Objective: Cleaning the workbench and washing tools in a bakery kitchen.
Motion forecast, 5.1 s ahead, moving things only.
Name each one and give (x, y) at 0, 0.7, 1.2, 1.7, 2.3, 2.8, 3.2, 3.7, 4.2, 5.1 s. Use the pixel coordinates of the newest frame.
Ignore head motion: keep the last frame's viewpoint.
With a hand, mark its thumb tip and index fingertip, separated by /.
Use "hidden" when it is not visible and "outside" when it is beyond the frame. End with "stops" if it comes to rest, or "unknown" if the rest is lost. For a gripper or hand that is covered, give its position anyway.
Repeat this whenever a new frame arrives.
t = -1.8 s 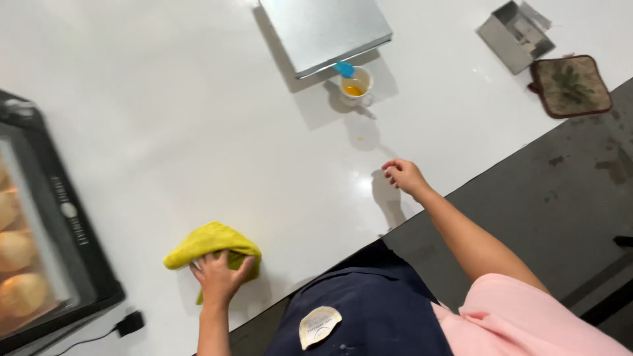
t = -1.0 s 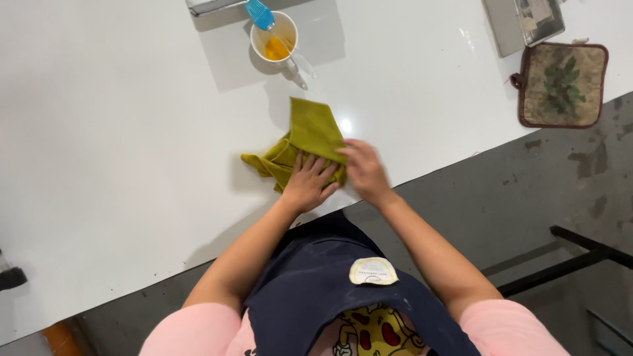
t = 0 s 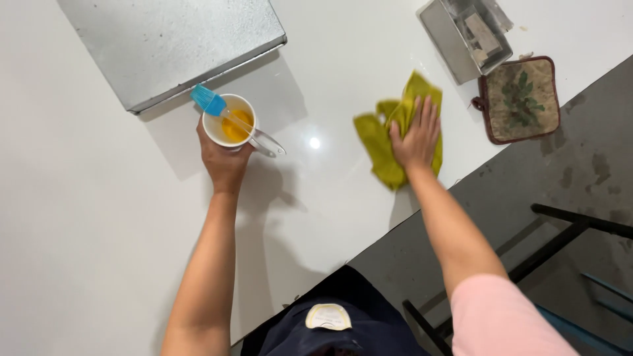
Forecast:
yellow-green cleaning cloth: (401, 133) (375, 209) (290, 102) (344, 204) (287, 265) (458, 125) (468, 109) (490, 179) outside outside
white mug of egg wash with blue brush: (229, 122) (199, 158) (185, 166) (178, 173) (217, 155) (343, 106) (375, 58) (359, 43) (360, 50) (360, 50)
square brown-edged pot holder: (520, 100) (520, 100) (520, 100) (520, 100) (520, 100) (520, 100) (520, 100) (520, 100) (526, 95) (440, 128)
small metal loaf tin with contents: (467, 36) (467, 36) (467, 36) (467, 36) (467, 36) (467, 36) (467, 36) (467, 36) (467, 36) (466, 2)
left hand: (258, 134)/(215, 107) (237, 165)/(181, 146) (225, 175)/(166, 160) (220, 179)/(159, 163) (258, 171)/(202, 142) (364, 125)/(336, 90) (405, 73)/(375, 47) (392, 67)/(353, 43) (588, 120)/(600, 86) (539, 1)/outside
right hand: (392, 122)/(421, 96) (360, 226)/(351, 194) (263, 98)/(260, 78) (327, 210)/(314, 198) (278, 290)/(259, 273) (431, 123)/(435, 89) (436, 117)/(445, 77) (493, 190)/(478, 177) outside outside

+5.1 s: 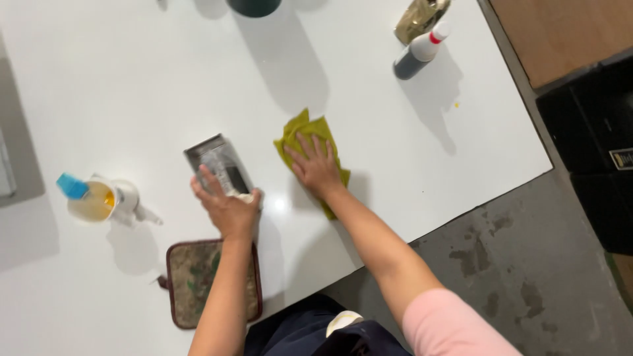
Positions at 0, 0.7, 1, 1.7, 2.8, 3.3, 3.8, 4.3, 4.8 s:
yellow-green cleaning cloth: (311, 156) (414, 167) (511, 87) (510, 60) (452, 122) (466, 133) (579, 123) (577, 63) (517, 65)
small metal loaf tin with contents: (220, 170) (250, 127) (306, 114) (351, 83) (378, 65) (367, 69) stops
crumpled gold foil packet: (419, 19) (419, 19) (419, 19) (419, 19) (419, 19) (419, 19) (419, 19) (419, 19) outside
left hand: (258, 191)/(198, 165) (285, 149)/(243, 110) (349, 131)/(315, 93) (400, 85)/(371, 55) (411, 82)/(362, 52) (500, 126)/(491, 106) (525, 137)/(505, 131) (529, 124)/(505, 123) outside
right hand: (292, 168)/(285, 148) (408, 183)/(394, 168) (496, 93)/(496, 74) (496, 76)/(490, 59) (447, 146)/(437, 130) (468, 159)/(458, 142) (572, 104)/(557, 105) (582, 52)/(564, 43) (532, 67)/(524, 63)

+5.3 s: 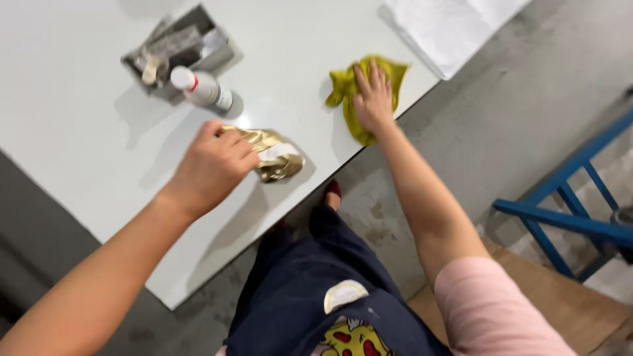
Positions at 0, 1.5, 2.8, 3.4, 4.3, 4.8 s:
yellow-green cleaning cloth: (368, 95) (259, 197) outside outside outside outside
crumpled gold foil packet: (267, 153) (147, 218) stops
handwritten sheet of paper: (450, 30) (450, 30) (420, 19) (441, 4) stops
blue bowl with bag of yellow margarine: outside outside outside outside outside (278, 11)
left hand: (243, 159)/(243, 164) (220, 180)/(223, 160) (412, 45)/(399, 33) outside outside outside
right hand: (358, 94)/(359, 64) (251, 216)/(232, 187) outside outside outside outside

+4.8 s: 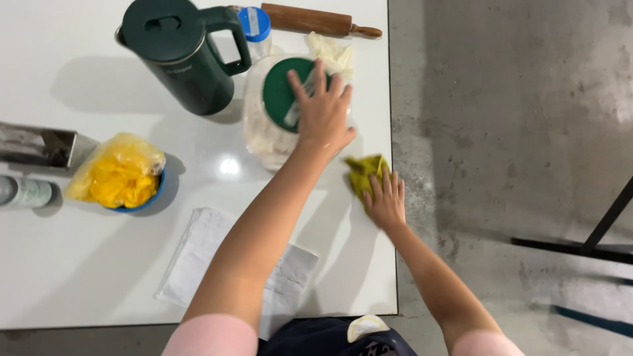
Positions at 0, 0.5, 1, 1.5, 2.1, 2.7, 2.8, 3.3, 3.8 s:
yellow-green cleaning cloth: (369, 178) (298, 167) (358, 249) (326, 203) (345, 191) stops
blue bowl with bag of yellow margarine: (121, 175) (121, 175) (121, 175) (121, 175) (133, 210) (318, 187) (327, 171) (319, 113) (311, 112)
large clear jar with green lid: (295, 109) (204, 133) stops
crumpled cream-colored glove: (331, 53) (331, 53) (331, 53) (331, 53) (327, 50) (338, 46) (345, 42) (333, 86) (301, 145)
wooden rolling pin: (307, 21) (307, 21) (307, 21) (307, 21) (307, 21) (307, 21) (307, 21) (307, 21) outside
left hand: (350, 132)/(346, 88) (269, 146)/(262, 107) (343, 188)/(337, 167) (147, 205)/(141, 216) (150, 230)/(132, 240) (321, 219)/(298, 224) (327, 198)/(306, 201) (325, 134)/(304, 132) (314, 155)/(295, 159)
right hand: (365, 192)/(373, 173) (297, 192)/(292, 166) (383, 278)/(369, 256) (344, 221)/(329, 201) (338, 74)/(349, 44) (343, 40)/(330, 9) (347, 33)/(331, 0) (342, 95)/(309, 69) (337, 18)/outside

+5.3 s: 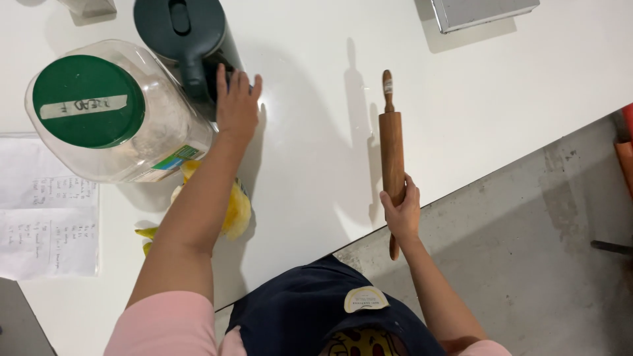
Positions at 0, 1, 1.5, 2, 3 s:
wooden rolling pin: (393, 160) (335, 185) (291, 164) (249, 189) (285, 174)
small jar with blue lid: hidden (168, 65) (181, 77) stops
dark green electric kettle: (190, 47) (134, 19) (116, 2) stops
large rectangular metal baking pan: (483, 12) (483, 12) (483, 12) (483, 12) outside
left hand: (254, 104)/(257, 75) (229, 100)/(198, 45) (315, 217)/(304, 192) (271, 233)/(250, 216) (323, 198)/(303, 188)
right hand: (382, 194)/(404, 174) (350, 224)/(363, 192) (322, 211)/(320, 178) (303, 215)/(291, 199) outside

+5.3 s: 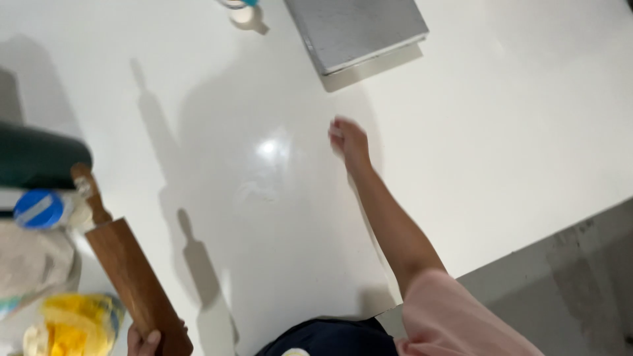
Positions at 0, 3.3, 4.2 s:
yellow-green cleaning cloth: hidden (187, 196) (365, 186)
wooden rolling pin: (139, 282) hidden (153, 301)
right hand: (347, 122)/(340, 118) (171, 182)/(164, 168) (378, 164)/(385, 167)

